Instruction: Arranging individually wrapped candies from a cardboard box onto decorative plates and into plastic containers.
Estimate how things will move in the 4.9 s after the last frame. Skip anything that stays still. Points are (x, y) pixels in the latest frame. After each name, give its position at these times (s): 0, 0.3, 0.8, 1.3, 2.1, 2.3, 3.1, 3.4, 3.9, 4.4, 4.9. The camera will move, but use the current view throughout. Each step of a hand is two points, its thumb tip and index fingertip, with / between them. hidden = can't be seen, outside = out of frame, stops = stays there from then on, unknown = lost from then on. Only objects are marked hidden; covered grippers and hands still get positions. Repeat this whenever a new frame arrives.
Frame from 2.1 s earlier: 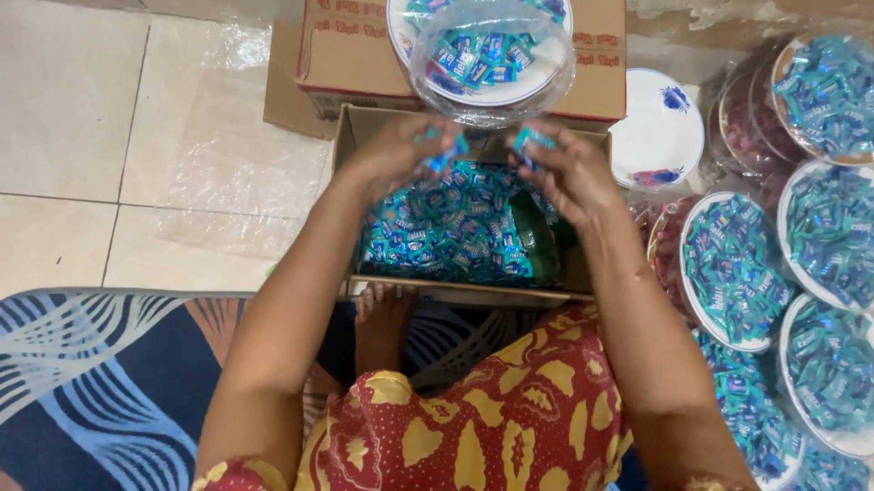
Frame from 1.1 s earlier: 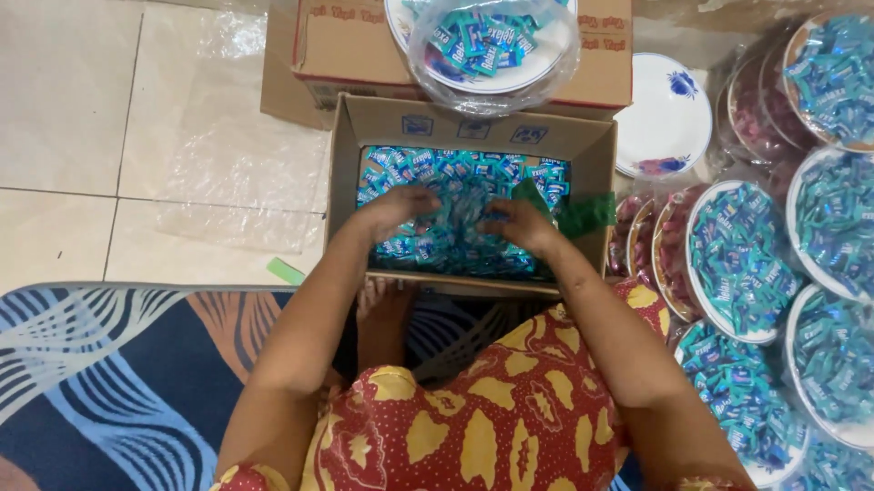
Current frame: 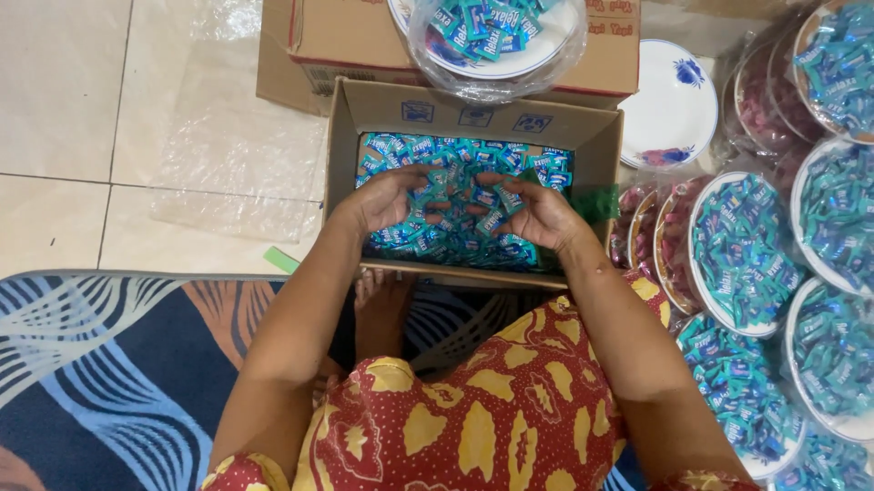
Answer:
handful of teal wrapped candies: (496, 207) (497, 206) (498, 205) (500, 205) (469, 31) hidden hidden hidden hidden hidden hidden
left hand: (429, 181)/(443, 162) (425, 179)/(436, 160) (431, 186)/(438, 165) (427, 180)/(430, 166) (441, 105)/(457, 108) (418, 151)/(432, 146) (435, 188)/(426, 175) (422, 174)/(422, 167) (425, 180)/(440, 160) (418, 165)/(433, 155) (422, 177)/(434, 156)
right hand: (504, 184)/(477, 174) (511, 178)/(478, 171) (510, 176)/(482, 170) (512, 175)/(482, 174) (469, 24)/(460, 44) (456, 10)/(449, 7) (482, 213)/(481, 207) (498, 182)/(488, 175) (504, 179)/(499, 175) (510, 172)/(507, 173) (502, 190)/(503, 176)

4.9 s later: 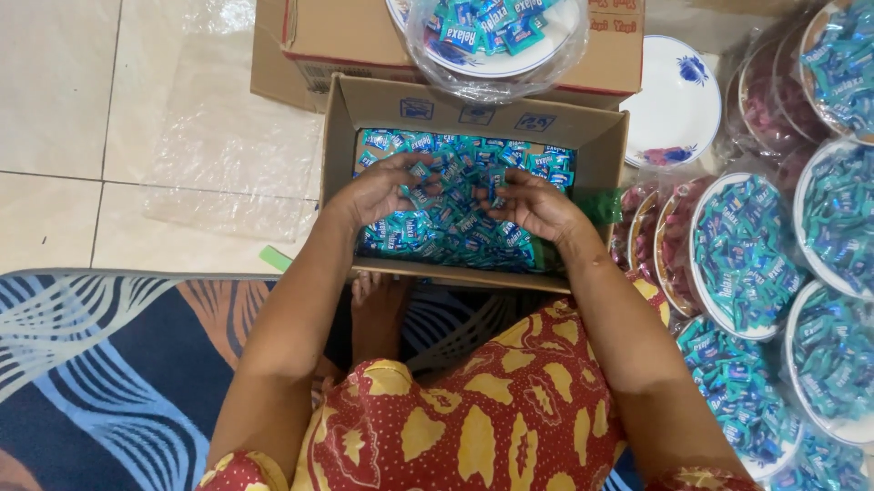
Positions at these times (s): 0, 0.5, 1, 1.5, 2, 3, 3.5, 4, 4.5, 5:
handful of teal wrapped candies: (421, 184) (420, 187) outside hidden hidden hidden hidden hidden hidden hidden
handful of teal wrapped candies: (494, 188) (486, 207) (524, 5) hidden hidden hidden hidden hidden hidden hidden
handful of teal wrapped candies: hidden hidden hidden hidden (429, 184) (435, 178) (422, 192) (411, 203) outside hidden
handful of teal wrapped candies: hidden hidden hidden hidden (496, 204) (500, 201) (503, 199) (513, 193) outside hidden
left hand: (420, 178)/(433, 156) (422, 178)/(432, 161) (467, 2)/outside (440, 242)/(456, 213) (432, 187)/(430, 179) (423, 165)/(437, 162) (431, 218)/(420, 193) (423, 191)/(423, 193) (483, 3)/outside (399, 170)/(422, 158)
right hand: (502, 191)/(503, 177) (471, 221)/(474, 207) (519, 22)/outside (472, 258)/(462, 218) (489, 204)/(491, 193) (531, 155)/(487, 167) (534, 154)/(490, 166) (548, 149)/(502, 159) outside (476, 27)/(458, 2)

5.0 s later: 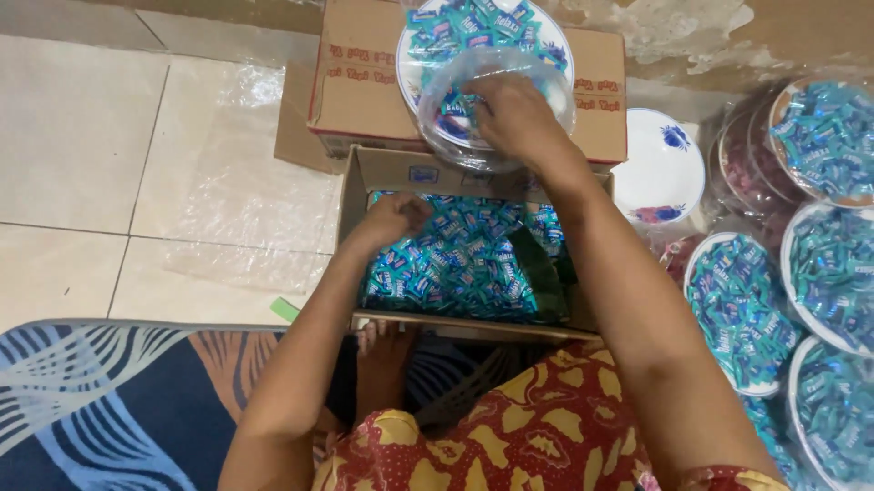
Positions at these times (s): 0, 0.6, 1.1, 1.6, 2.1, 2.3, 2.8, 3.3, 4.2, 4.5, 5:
handful of teal wrapped candies: hidden hidden (435, 240) (427, 251) (488, 95) hidden hidden hidden hidden hidden hidden
handful of teal wrapped candies: hidden hidden (495, 254) (495, 256) (525, 109) hidden hidden hidden hidden hidden hidden
handful of teal wrapped candies: hidden hidden hidden hidden hidden hidden hidden (436, 239) (463, 166) hidden hidden
handful of teal wrapped candies: hidden hidden hidden hidden hidden hidden hidden (512, 264) (539, 173) hidden hidden
left hand: (407, 225)/(429, 214) (440, 262)/(440, 251) (434, 232)/(439, 217) (434, 228)/(443, 232) (495, 98)/(505, 70) (473, 120)/(496, 111) (451, 293)/(454, 279) (428, 224)/(446, 222) (468, 160)/(479, 141) (469, 133)/(487, 121) (444, 291)/(451, 267)
right hand: (479, 107)/(463, 86) (474, 270)/(468, 259) (506, 226)/(481, 225) (515, 220)/(480, 227) (534, 94)/(529, 72) (541, 97)/(544, 62) (483, 299)/(475, 280) (502, 225)/(490, 256) (552, 154)/(528, 146) (535, 103)/(532, 76) (485, 295)/(475, 264)

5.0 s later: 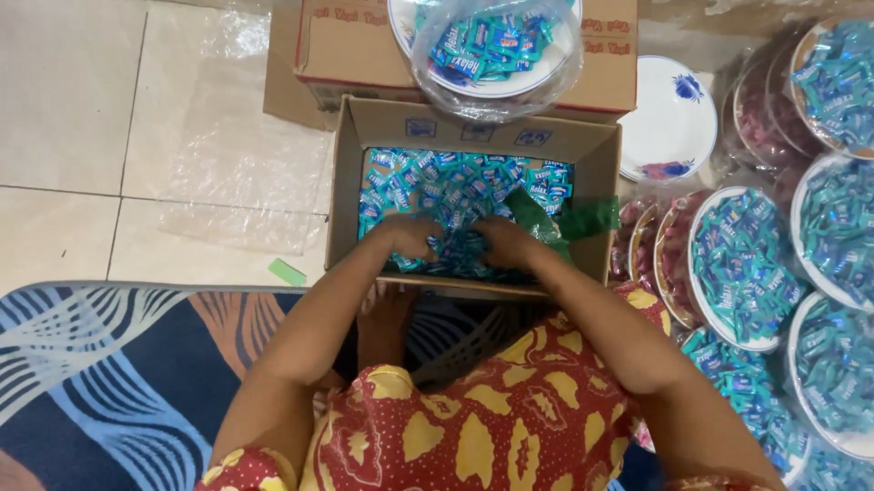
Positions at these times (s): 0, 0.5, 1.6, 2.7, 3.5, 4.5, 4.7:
left hand: (438, 257)/(446, 233) (424, 179)/(439, 177) (415, 163)/(437, 188) (435, 262)/(447, 239) (417, 172)/(441, 180) stops
right hand: (481, 260)/(471, 229) (502, 187)/(475, 195) (500, 212)/(495, 202) (477, 267)/(463, 243) (503, 193)/(476, 186) (488, 202)/(486, 211) (502, 192)/(487, 214)

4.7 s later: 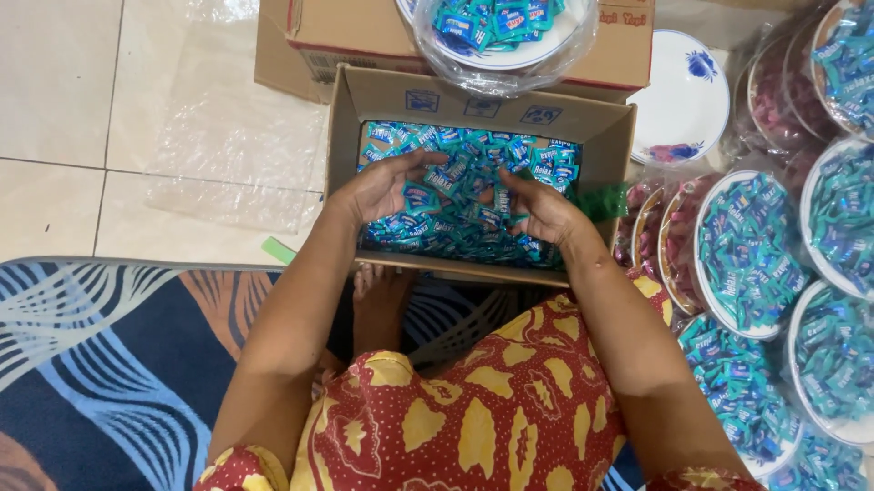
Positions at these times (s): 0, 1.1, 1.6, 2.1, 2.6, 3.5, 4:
handful of teal wrapped candies: (501, 203) (480, 10) hidden hidden hidden hidden hidden
handful of teal wrapped candies: hidden hidden hidden hidden (431, 173) (431, 173) (452, 105)
handful of teal wrapped candies: hidden hidden hidden hidden (494, 190) (495, 186) (536, 133)
left hand: (423, 148)/(447, 156) (450, 35)/(480, 28) (430, 139)/(440, 138) (429, 220)/(439, 187) (425, 151)/(429, 147) (423, 141)/(435, 152) (467, 114)/(468, 104)
right hand: (504, 171)/(488, 194) (481, 18)/outside (452, 14)/(438, 3) (478, 230)/(467, 196) (493, 173)/(484, 172) (499, 181)/(489, 166) (529, 130)/(507, 112)

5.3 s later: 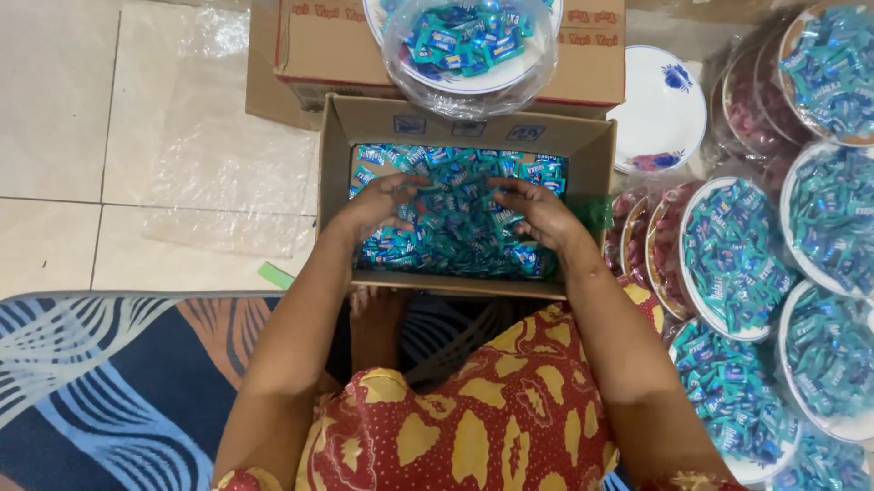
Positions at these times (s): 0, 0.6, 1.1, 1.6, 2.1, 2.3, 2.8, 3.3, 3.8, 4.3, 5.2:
handful of teal wrapped candies: hidden (413, 202) (415, 195) (405, 189) (407, 193) (409, 191) (406, 185) (407, 188) (415, 158) hidden hidden
left hand: (415, 189)/(426, 181) (416, 186)/(431, 186) (419, 203)/(427, 184) (414, 195)/(419, 182) (417, 200)/(420, 184) (415, 181)/(420, 170) (406, 167)/(423, 157) (407, 172)/(421, 164) (417, 148)/(431, 133) (403, 132)/(425, 118) (414, 179)/(414, 179)
right hand: (495, 197)/(491, 181) (513, 177)/(489, 181) (506, 204)/(485, 177) (500, 211)/(504, 185) (500, 202)/(495, 183) (514, 180)/(501, 168) (505, 201)/(492, 177) (474, 235)/(473, 209) (508, 186)/(503, 173) (521, 125)/(509, 111) (486, 195)/(495, 199)

